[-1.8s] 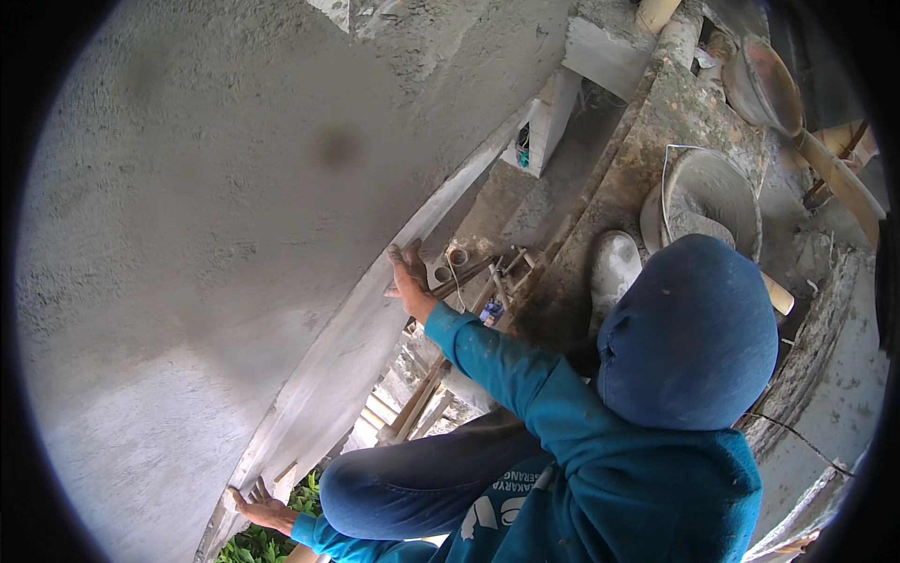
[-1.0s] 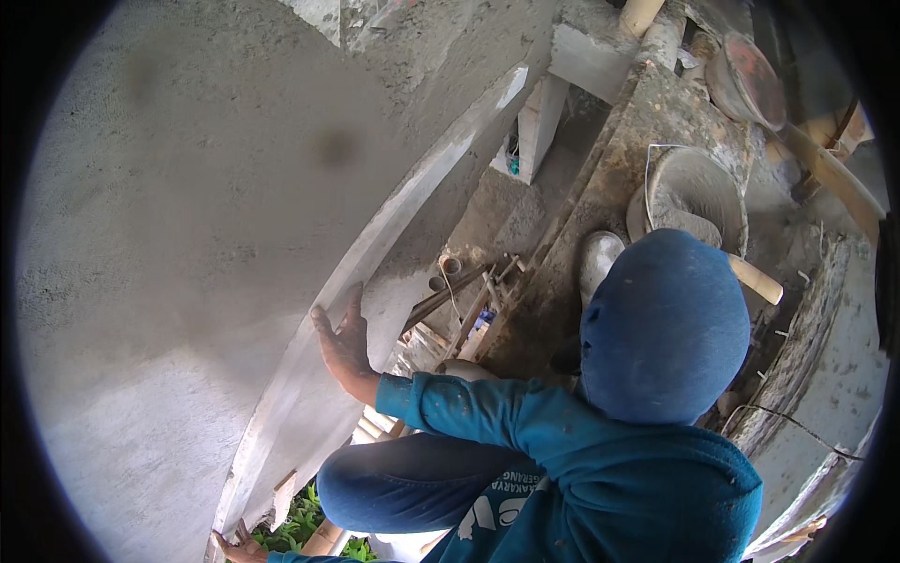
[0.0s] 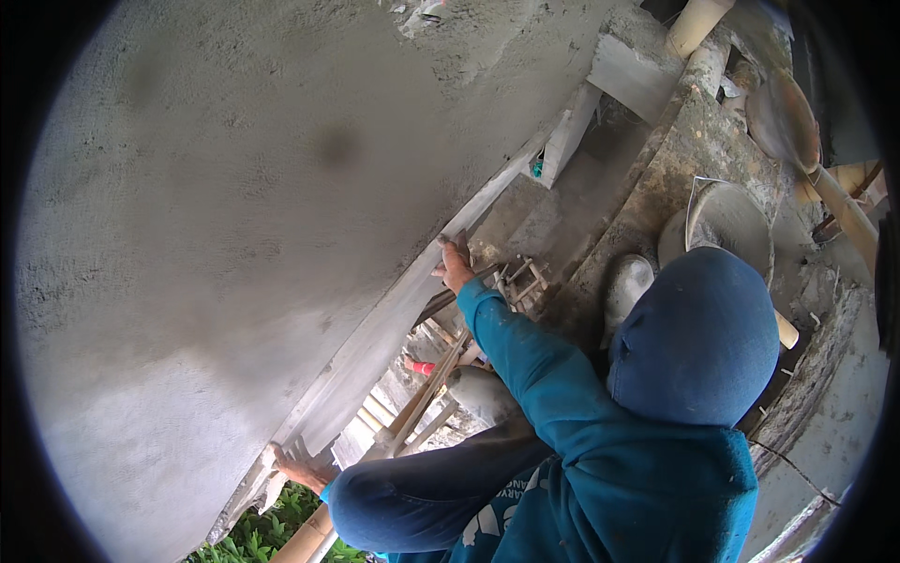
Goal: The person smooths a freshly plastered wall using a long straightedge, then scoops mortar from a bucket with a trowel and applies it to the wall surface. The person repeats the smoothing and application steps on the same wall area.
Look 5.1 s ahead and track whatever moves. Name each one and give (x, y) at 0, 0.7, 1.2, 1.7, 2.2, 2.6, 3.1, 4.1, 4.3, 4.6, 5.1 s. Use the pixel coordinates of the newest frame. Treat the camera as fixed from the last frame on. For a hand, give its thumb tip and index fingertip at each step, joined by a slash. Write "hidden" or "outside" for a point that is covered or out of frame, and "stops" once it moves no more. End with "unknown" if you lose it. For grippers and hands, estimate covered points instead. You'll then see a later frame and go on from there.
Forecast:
long aluminium straightedge: (401, 289) (341, 254) (422, 317) (414, 344) (429, 317) (439, 337) (442, 339) (435, 330) (440, 322) (435, 340) (432, 343)
left hand: (271, 448)/(273, 445) (249, 481)/(241, 481) (250, 492)/(252, 485) (231, 524)/(222, 517) (239, 466)/(246, 468) (251, 479)/(237, 501) (260, 481)/(243, 499) (266, 477)/(248, 487) (263, 456)/(246, 462) (266, 467)/(248, 470) (273, 473)/(258, 470)
right hand: (438, 236)/(457, 233) (345, 259)/(402, 217) (450, 270)/(471, 266) (466, 273)/(471, 274) (540, 142)/(544, 141) (538, 132)/(540, 133) (538, 131)/(538, 129) (534, 137)/(530, 136) (546, 132)/(546, 131) (532, 133)/(533, 135) (527, 203)/(546, 202)

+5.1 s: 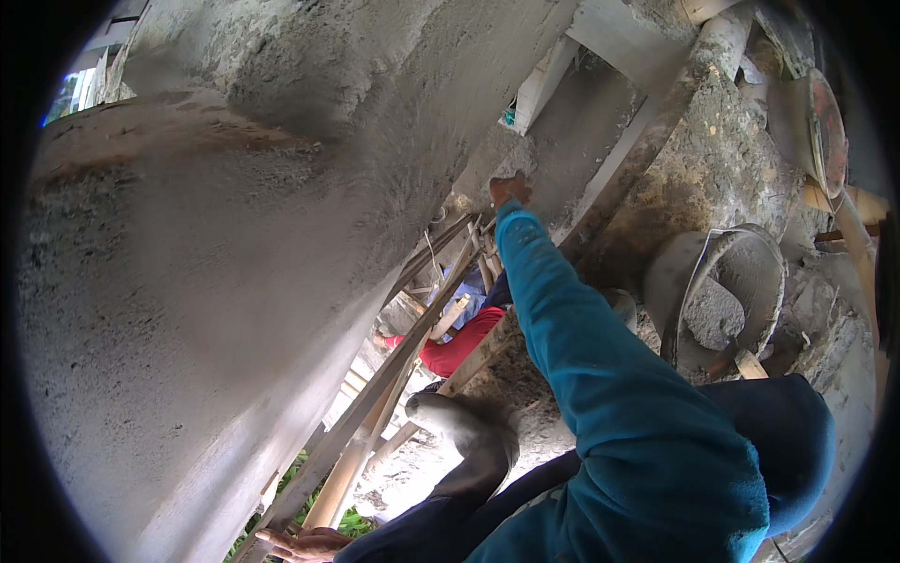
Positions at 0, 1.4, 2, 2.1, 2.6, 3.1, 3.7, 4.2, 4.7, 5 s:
long aluminium straightedge: (387, 373) (378, 285) (368, 276) (368, 279) (384, 328) (367, 298) (354, 303) (350, 296) (340, 297) (370, 286)
left hand: (259, 532)/(246, 522) (267, 457)/(267, 447) (264, 465)/(263, 457) (259, 469)/(261, 459) (269, 497)/(267, 485) (258, 480)/(259, 469) (250, 488)/(251, 476) (244, 492)/(247, 484) (245, 500)/(249, 498) (262, 465)/(267, 459)
right hand: (498, 180)/(520, 176) (447, 181)/(473, 182) (432, 175)/(458, 168) (429, 175)/(460, 166) (435, 239)/(468, 232) (417, 206)/(447, 200) (408, 205)/(438, 196) (395, 214)/(432, 201) (366, 239)/(406, 217) (422, 200)/(438, 199)

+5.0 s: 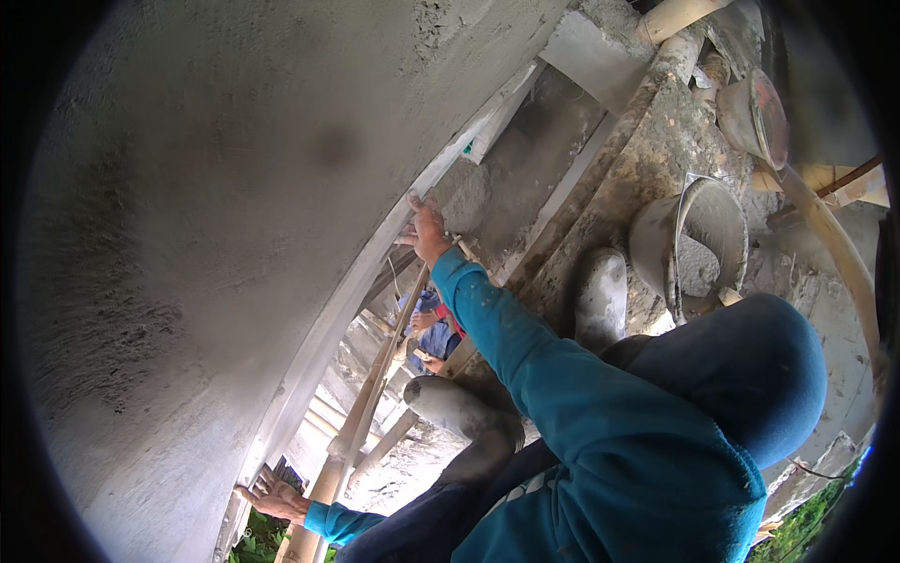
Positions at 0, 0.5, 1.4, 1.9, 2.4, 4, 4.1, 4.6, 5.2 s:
long aluminium straightedge: (359, 274) (362, 276) (339, 327) (337, 334) (336, 319) (317, 295) (328, 295) (360, 291) (375, 313)
left hand: (237, 486)/(241, 482) (258, 459)/(250, 460) (256, 465)/(257, 454) (260, 461)/(260, 453) (255, 466)/(250, 461) (225, 505)/(231, 495) (231, 495)/(241, 485) (261, 455)/(260, 443) (264, 499)/(271, 485)
right hand: (411, 193)/(421, 197) (414, 187)/(419, 194) (404, 229)/(395, 244) (394, 242)/(394, 249) (388, 231)/(400, 228) (335, 260)/(378, 232) (348, 242)/(387, 224) (408, 216)/(409, 222) (392, 289)/(405, 285)

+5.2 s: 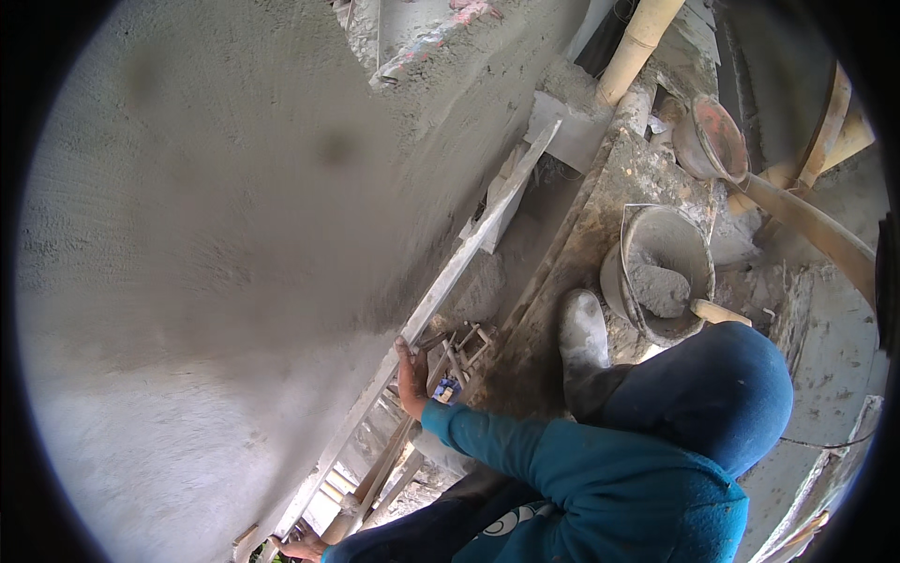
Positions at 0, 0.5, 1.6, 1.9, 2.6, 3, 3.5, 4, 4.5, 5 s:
long aluminium straightedge: (387, 369) (397, 315) (428, 224) (429, 225) (428, 195) (397, 141) (326, 386) (345, 371) (283, 478) hidden
left hand: (267, 533)/(277, 525) (275, 503)/(300, 492) (293, 449)/(301, 438) (306, 419)/(315, 407) (294, 428)/(302, 413) (264, 455)/(269, 447) (294, 498)/(294, 477) (326, 470)/(300, 496) (333, 471)/(288, 476) (311, 541)/(302, 551)
right hand: (399, 341)/(413, 344) (416, 271)/(433, 283) (511, 109)/(521, 125) (493, 129)/(503, 130) (496, 94)/(513, 98) (488, 21)/(518, 22) (474, 101)/(490, 88) (409, 26)/(406, 11) (64, 336)/(50, 200) unknown

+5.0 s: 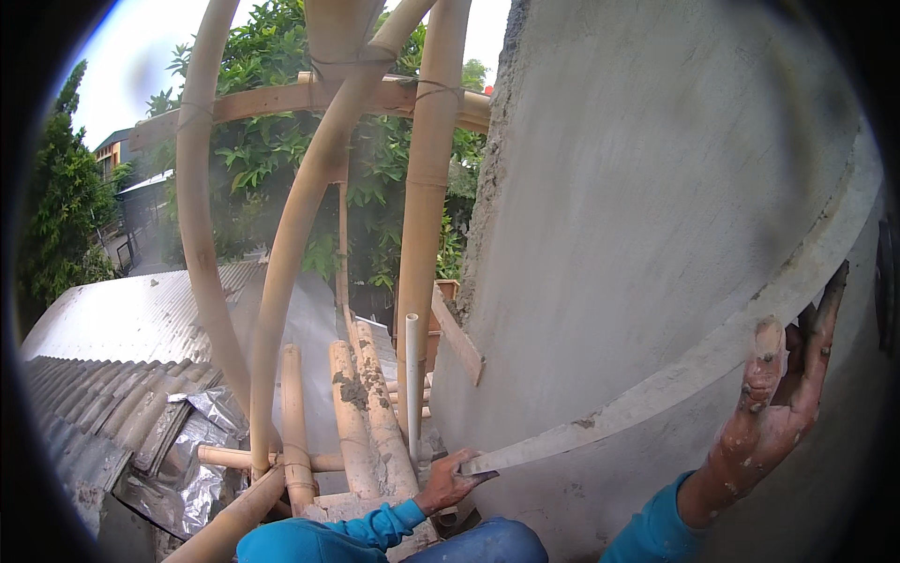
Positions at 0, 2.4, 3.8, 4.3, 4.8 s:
long aluminium straightedge: (661, 390) (385, 391) hidden hidden hidden
left hand: (493, 476)/(484, 455) (389, 416)/(363, 387) outside unknown

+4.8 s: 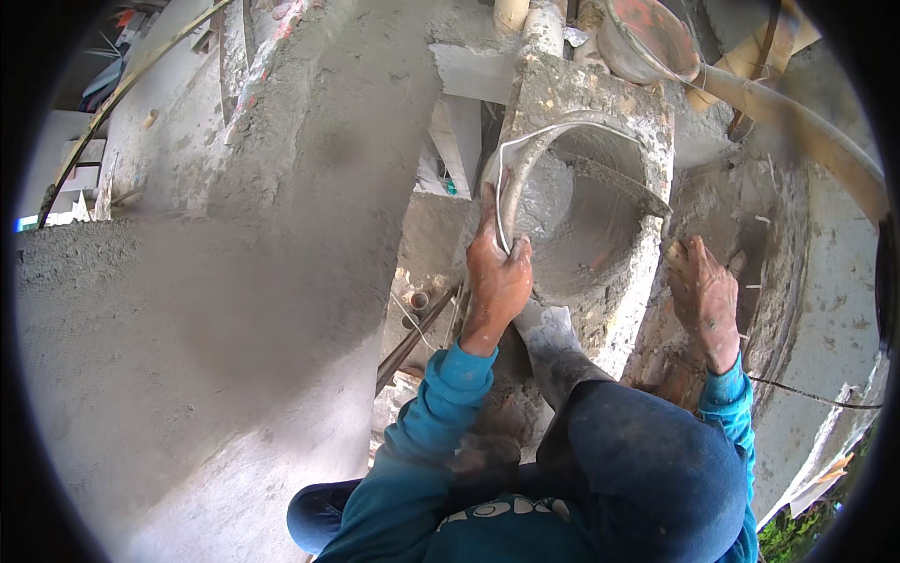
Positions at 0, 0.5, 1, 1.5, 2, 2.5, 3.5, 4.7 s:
mortar bucket with wire handle: (579, 211) (526, 206) (503, 206) (419, 218) (396, 265) (386, 365) (364, 429) (358, 447)
trowel with wooden handle: (661, 218) (615, 218) (537, 267) (494, 260) (498, 182) (418, 110) (437, 94) (409, 110)
left hand: (520, 245)/(504, 209) (486, 248)/(482, 190) (469, 253)/(446, 197) (392, 269)/(367, 236) (359, 306)/(345, 276) (344, 407)/(337, 379) (327, 463)/(324, 452) (344, 498)/(334, 482)
right hand: (679, 271)/(687, 238) (633, 259)/(634, 225) (551, 305)/(555, 292) (513, 300)/(516, 287) (501, 214)/(496, 209) (402, 131)/(430, 108) (439, 109)/(423, 99) (390, 120)/(396, 119)

